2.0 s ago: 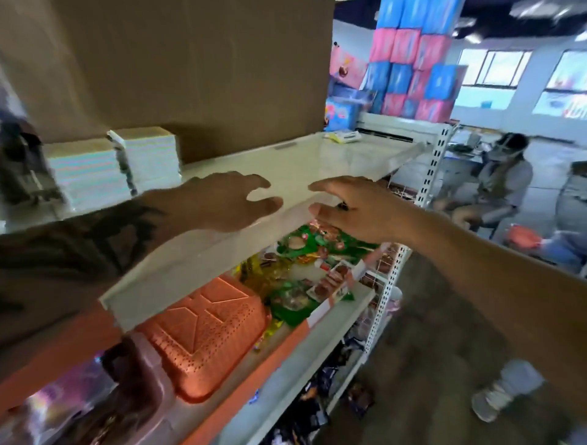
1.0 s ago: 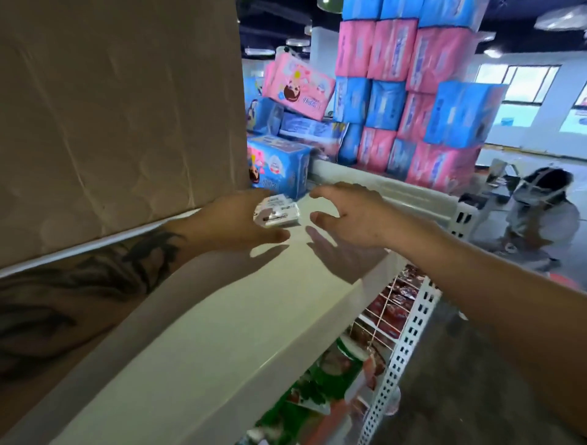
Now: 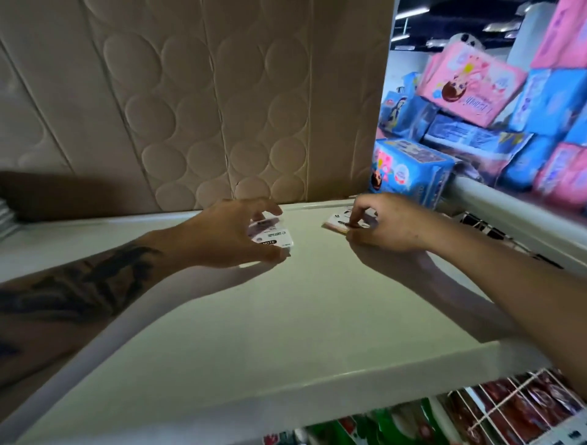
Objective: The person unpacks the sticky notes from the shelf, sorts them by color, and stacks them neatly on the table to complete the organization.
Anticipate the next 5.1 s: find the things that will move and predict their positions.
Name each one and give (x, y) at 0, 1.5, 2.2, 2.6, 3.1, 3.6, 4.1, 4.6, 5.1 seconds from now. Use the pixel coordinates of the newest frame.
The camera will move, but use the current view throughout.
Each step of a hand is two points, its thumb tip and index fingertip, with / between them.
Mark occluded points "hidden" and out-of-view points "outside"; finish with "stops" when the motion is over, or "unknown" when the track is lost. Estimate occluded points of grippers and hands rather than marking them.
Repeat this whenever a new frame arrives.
multicolor striped sticky note pack: (270, 236) outside outside outside outside outside hidden outside outside
multicolor striped sticky note pack: (349, 221) outside outside outside outside outside outside outside outside
left hand: (290, 251)/(286, 210) outside unknown
right hand: (344, 233)/(350, 224) outside outside unknown

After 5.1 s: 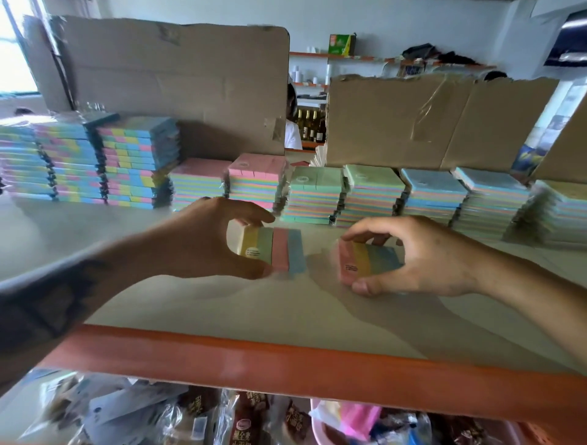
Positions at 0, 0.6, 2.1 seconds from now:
multicolor striped sticky note pack: (271, 250) (43, 213) (1, 118)
multicolor striped sticky note pack: (370, 262) (131, 229) (57, 238)
left hand: (269, 274)/(278, 224) (22, 239)/(67, 193) outside
right hand: (356, 294)/(340, 243) (128, 253)/(139, 223) outside/(6, 110)

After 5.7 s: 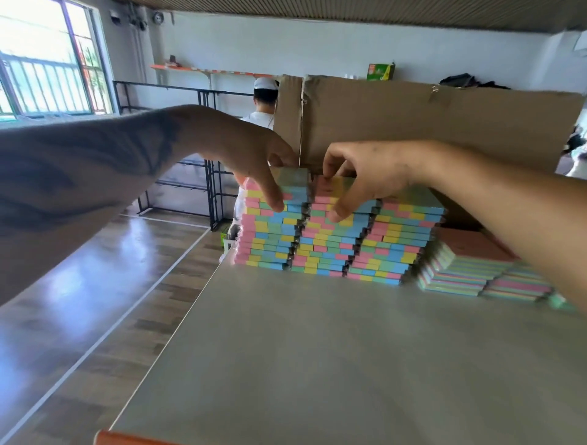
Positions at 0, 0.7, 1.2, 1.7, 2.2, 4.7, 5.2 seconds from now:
right hand: (329, 220)/(322, 178) (327, 221)/(324, 178) (383, 215)/(366, 169) (396, 234)/(373, 178) (397, 236)/(375, 179) outside outside

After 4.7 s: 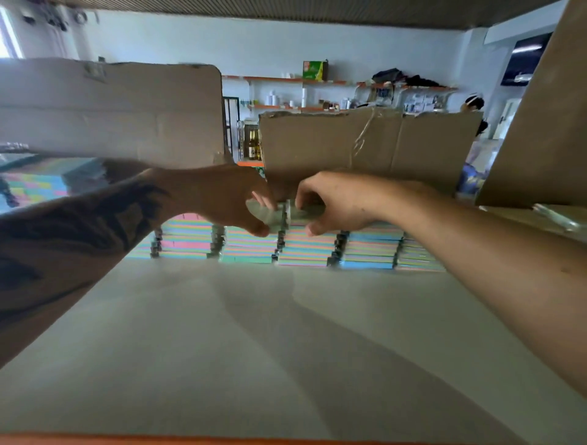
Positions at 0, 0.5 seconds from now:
left hand: (270, 236)/(271, 207) (303, 267)/(289, 208)
right hand: (305, 234)/(299, 207) (318, 251)/(318, 201)

